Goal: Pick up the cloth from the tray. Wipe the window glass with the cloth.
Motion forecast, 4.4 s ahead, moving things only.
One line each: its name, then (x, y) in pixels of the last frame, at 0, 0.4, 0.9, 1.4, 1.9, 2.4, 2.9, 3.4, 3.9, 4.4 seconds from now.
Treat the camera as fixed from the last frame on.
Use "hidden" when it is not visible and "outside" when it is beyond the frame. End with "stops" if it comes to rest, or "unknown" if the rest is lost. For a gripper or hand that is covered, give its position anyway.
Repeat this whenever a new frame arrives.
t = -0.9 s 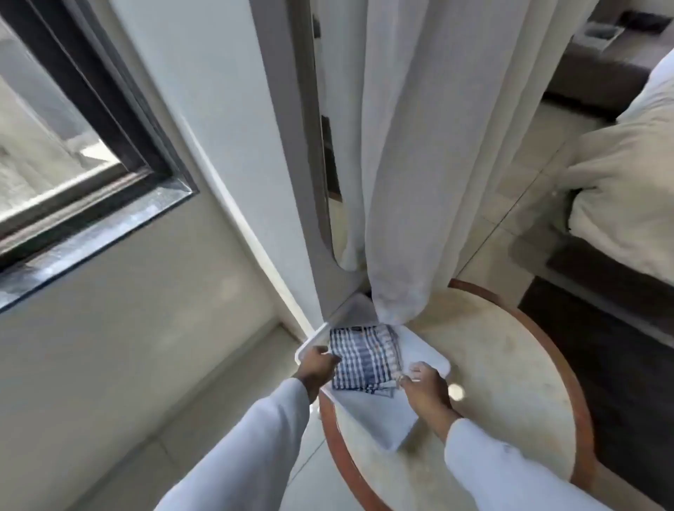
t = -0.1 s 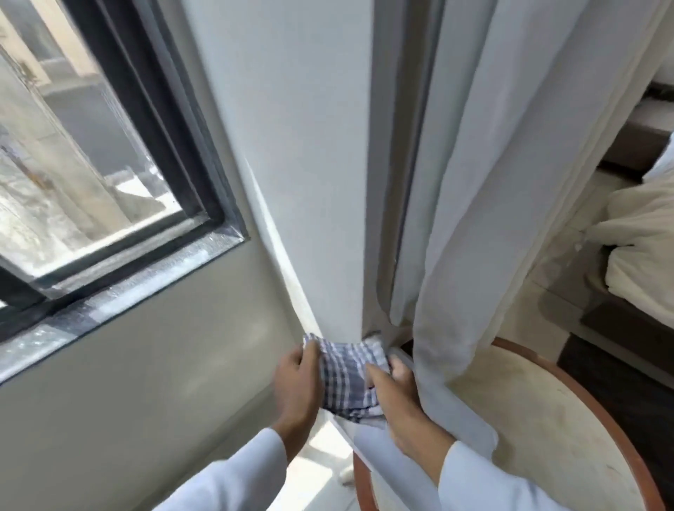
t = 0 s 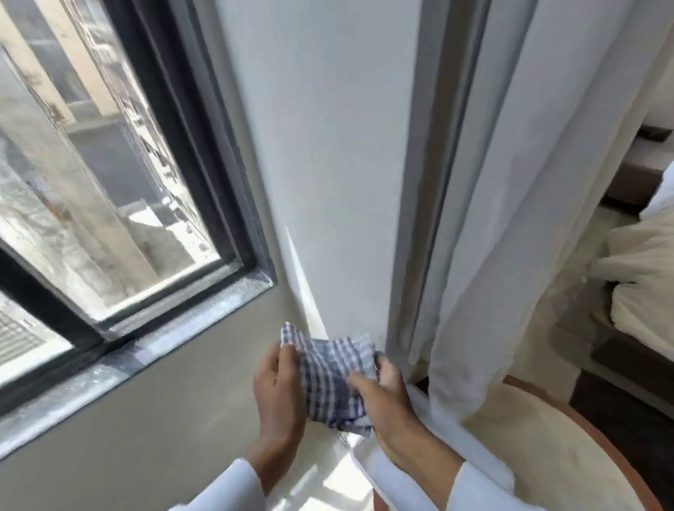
blue and white checkered cloth: (332, 381) hidden hidden hidden hidden outside outside outside outside outside

